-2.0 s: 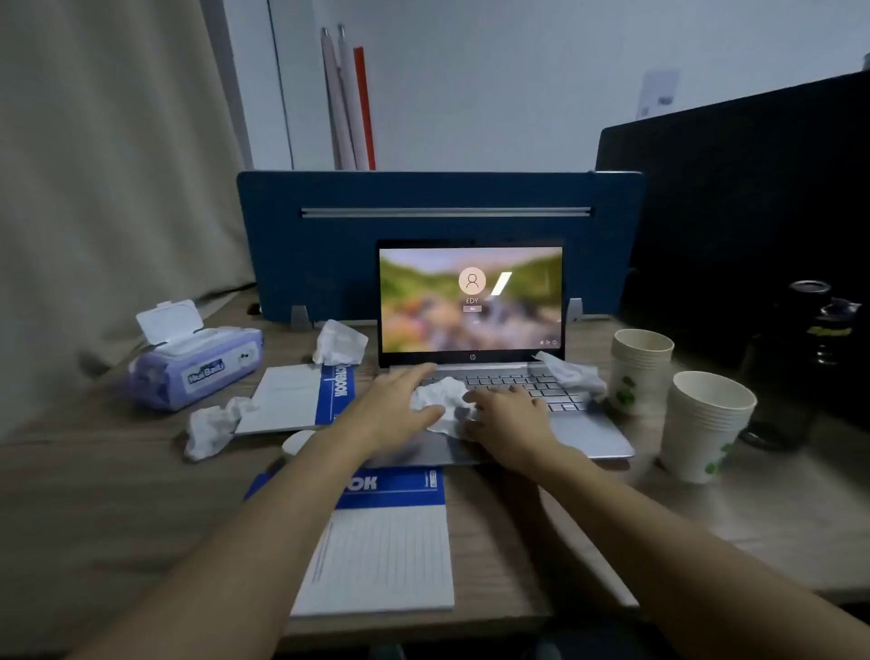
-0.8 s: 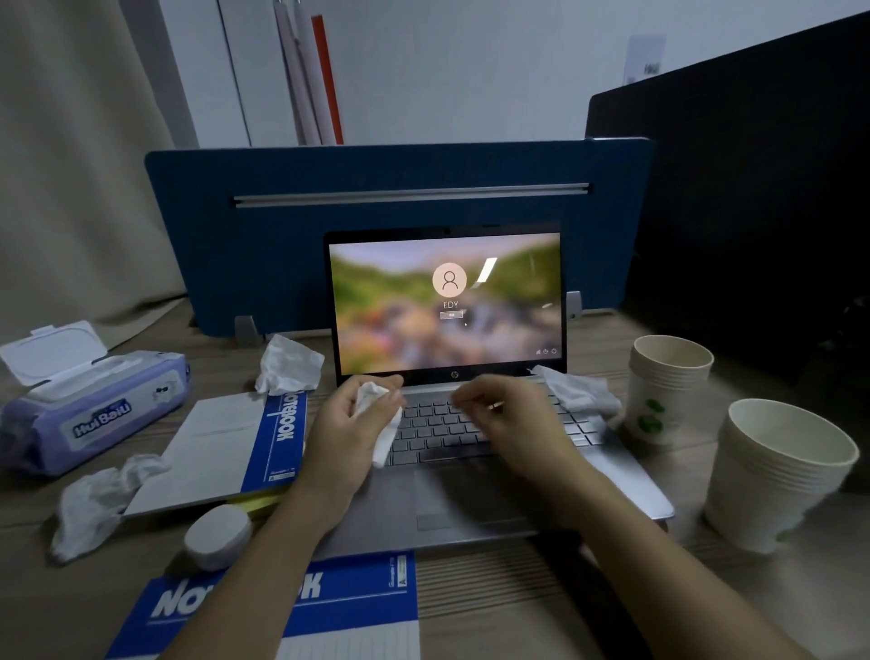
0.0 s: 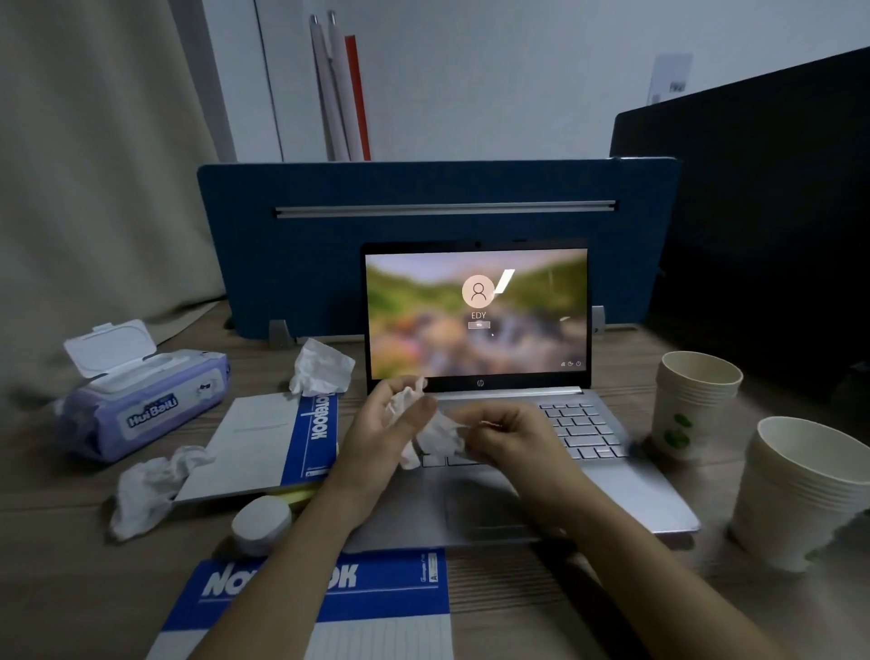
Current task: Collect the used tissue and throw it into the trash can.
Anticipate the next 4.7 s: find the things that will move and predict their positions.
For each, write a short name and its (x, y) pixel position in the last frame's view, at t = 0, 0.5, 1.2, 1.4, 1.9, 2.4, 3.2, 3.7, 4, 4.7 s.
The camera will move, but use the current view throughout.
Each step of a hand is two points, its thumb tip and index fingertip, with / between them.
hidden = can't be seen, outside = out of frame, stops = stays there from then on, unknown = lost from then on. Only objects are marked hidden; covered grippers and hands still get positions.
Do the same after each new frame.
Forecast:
crumpled white tissue: (404, 415) (416, 418) (194, 418) (204, 424) (211, 422) (220, 427) (77, 419) (110, 414) (183, 424) (218, 415)
crumpled white tissue: (321, 369) (321, 369) (321, 369) (321, 369) (307, 372) (236, 414) hidden hidden hidden hidden
crumpled white tissue: (151, 490) (151, 490) (151, 490) (151, 490) (151, 490) (151, 490) (172, 489) (165, 440) (219, 435) hidden
left hand: (437, 395)/(432, 383) (438, 417)/(446, 391) (183, 360)/(209, 371) (157, 359)/(228, 388) (158, 379)/(228, 381) (157, 367)/(245, 360) outside/(89, 358) outside/(122, 374) (85, 374)/(197, 377) (119, 363)/(210, 367)
right hand: (462, 436)/(445, 429) (463, 436)/(476, 424) (401, 423)/(389, 407) (317, 397)/(310, 376) (324, 373)/(301, 385) (247, 421)/(224, 446) (167, 475)/(171, 443) (161, 436)/(164, 434) (214, 424)/(213, 434) (257, 395)/(233, 398)

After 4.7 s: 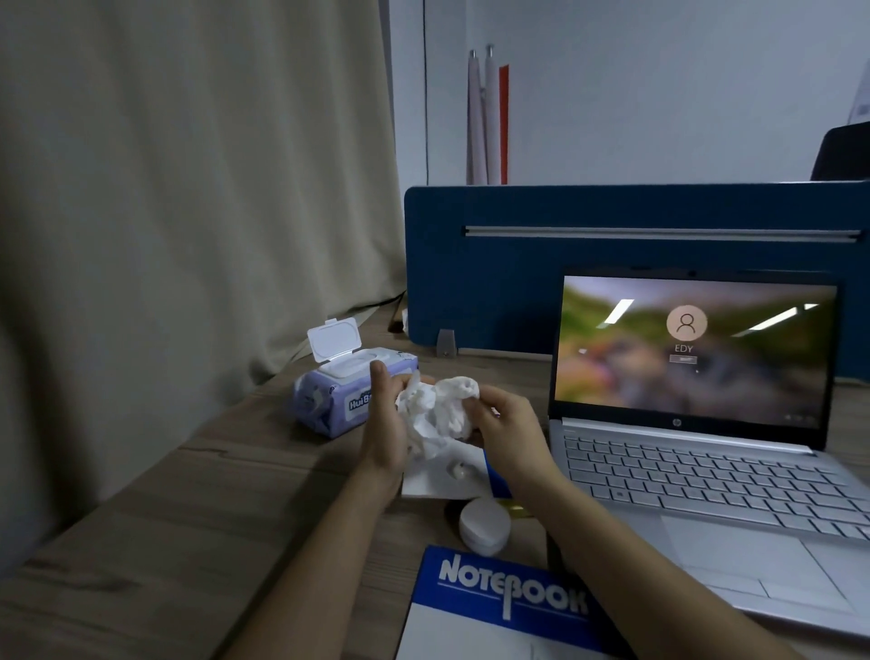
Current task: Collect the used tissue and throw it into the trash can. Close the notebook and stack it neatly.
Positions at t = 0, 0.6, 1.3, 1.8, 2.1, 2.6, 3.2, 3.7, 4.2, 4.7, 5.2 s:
crumpled white tissue: (432, 412) (586, 433) outside hidden hidden outside outside outside hidden hidden hidden
left hand: (382, 355)/(422, 367) (565, 360)/(620, 391) outside unknown
right hand: (467, 400)/(446, 399) (615, 419)/(607, 415) outside unknown

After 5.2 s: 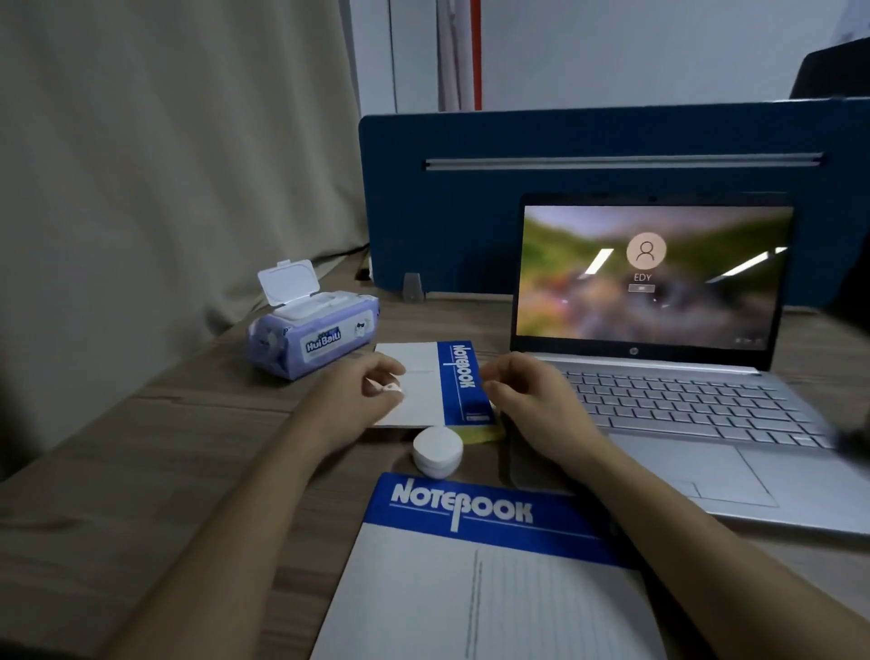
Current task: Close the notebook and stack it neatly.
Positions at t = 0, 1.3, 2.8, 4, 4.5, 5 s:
blue and white notebook: (428, 384) (439, 354) (324, 374) (573, 331) (569, 320) (546, 331)
blue and white notebook: (489, 578) (489, 578) (495, 594) (536, 208) (574, 186) (550, 330)
left hand: (402, 392)/(406, 372) (388, 357)/(383, 353) (258, 411)/(246, 411) (490, 323)/(501, 326) (488, 332)/(491, 331) (495, 366)/(491, 335)
right hand: (485, 381)/(477, 375) (499, 399)/(491, 371) (448, 541)/(464, 473) (633, 311)/(627, 320) (619, 327)/(622, 302) (582, 362)/(592, 323)

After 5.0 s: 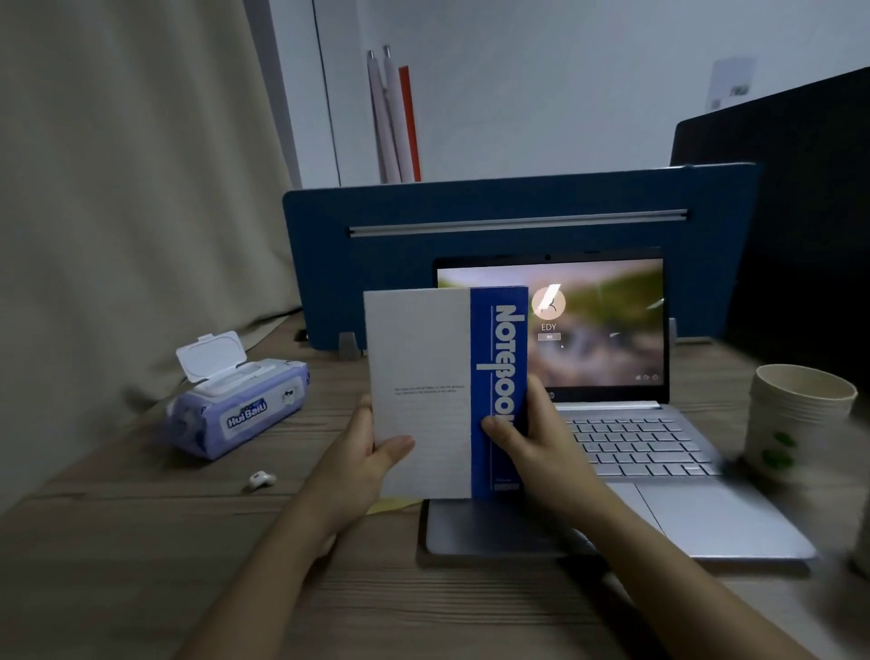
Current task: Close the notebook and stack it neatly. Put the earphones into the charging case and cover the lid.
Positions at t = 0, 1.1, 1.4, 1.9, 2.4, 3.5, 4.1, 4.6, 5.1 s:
blue and white notebook: (447, 392) (381, 390) (390, 398) (395, 385) stops
white earbud charging case: (333, 526) (333, 526) (333, 526) (333, 526) (333, 526) (311, 534) (332, 507) (344, 515) (355, 523)
left hand: (407, 428)/(402, 398) (333, 392)/(337, 380) (366, 406)/(351, 380) (379, 413)/(359, 387) (348, 394)/(348, 391) (319, 554)/(331, 495) (348, 521)/(346, 473) (357, 543)/(353, 483) (359, 559)/(358, 484)
right hand: (484, 418)/(488, 380) (490, 417)/(479, 408) (490, 418)/(481, 409) (488, 418)/(479, 412) (482, 423)/(475, 417) (346, 519)/(343, 497) (353, 505)/(364, 498) (352, 516)/(369, 505) (384, 468)/(387, 468)

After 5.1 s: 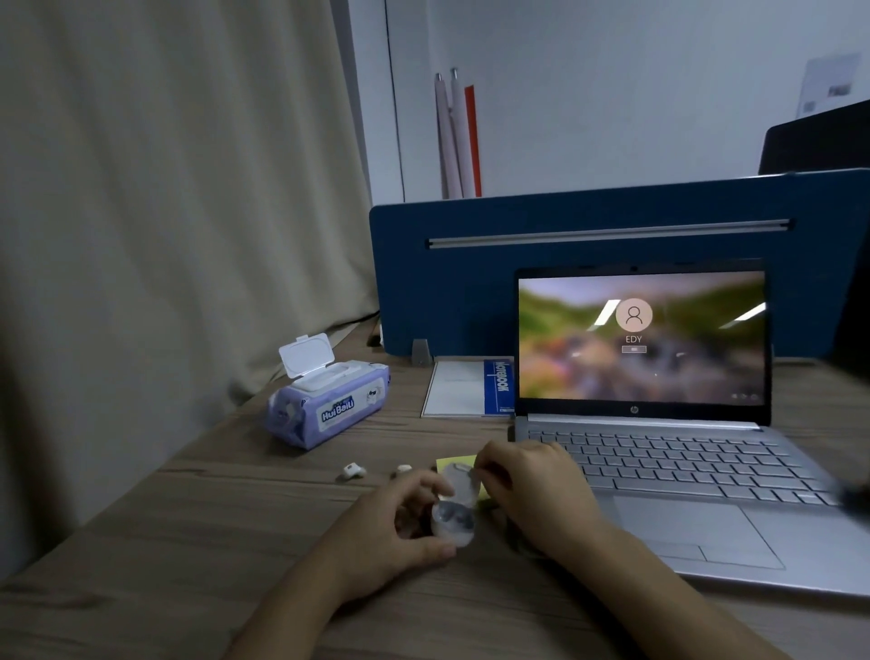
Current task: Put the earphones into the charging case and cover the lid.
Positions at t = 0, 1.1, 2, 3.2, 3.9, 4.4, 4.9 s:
white earbud: (352, 471) (352, 471) (352, 471) (352, 471) (352, 471) (355, 471) (391, 485)
silver HP laptop: (639, 416) (639, 416) (658, 423) (679, 485) stops
left hand: (455, 553)/(449, 482) (556, 391)/(533, 352) (555, 333)/(511, 310) (467, 483)/(479, 469) (363, 471)/(364, 437) (359, 478)/(363, 463) (394, 491)/(399, 480)
right hand: (476, 468)/(477, 469) (655, 309)/(662, 260) (678, 314)/(691, 295) (584, 498)/(576, 508) (462, 433)/(457, 442) (471, 434)/(463, 444) (492, 442)/(478, 449)

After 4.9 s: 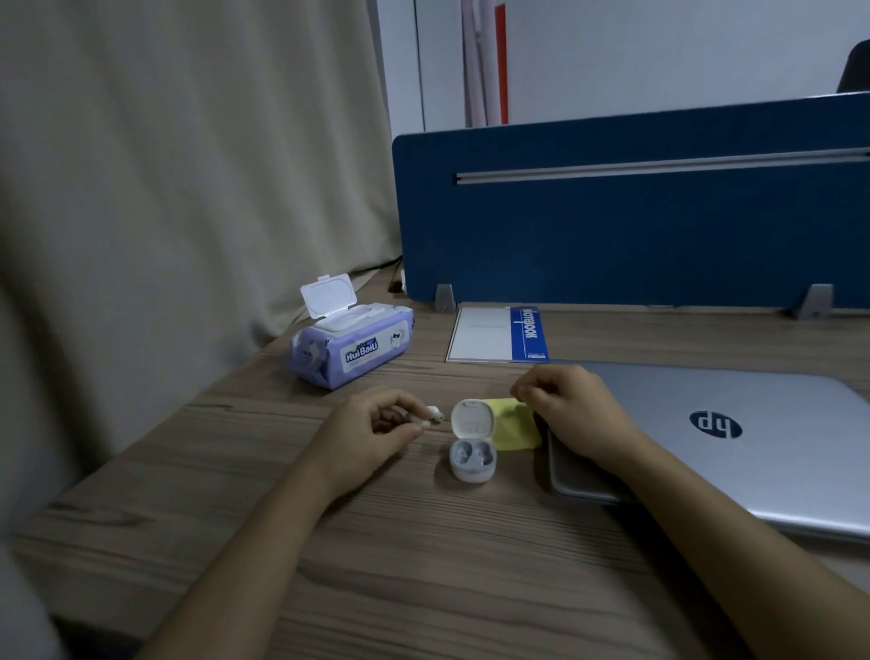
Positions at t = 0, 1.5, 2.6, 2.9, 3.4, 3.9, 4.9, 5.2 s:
white earbud: (419, 423) (471, 451) stops
white earbud: (434, 412) (436, 414) (432, 415) (451, 423) (474, 434) (481, 439) (498, 446) (498, 446)
left hand: (421, 430)/(427, 419) (439, 417)/(442, 404) (444, 429)/(447, 388) (462, 432)/(469, 406) (481, 444)/(504, 422) (489, 448)/(519, 419) (480, 438)/(525, 415) (471, 415)/(495, 390)
right hand: (523, 385)/(508, 392) (540, 393)/(523, 400) (541, 394)/(523, 398) (544, 392)/(527, 396) (545, 390)/(529, 395) (544, 390)/(530, 393) (550, 388)/(531, 392) (551, 387)/(530, 392)

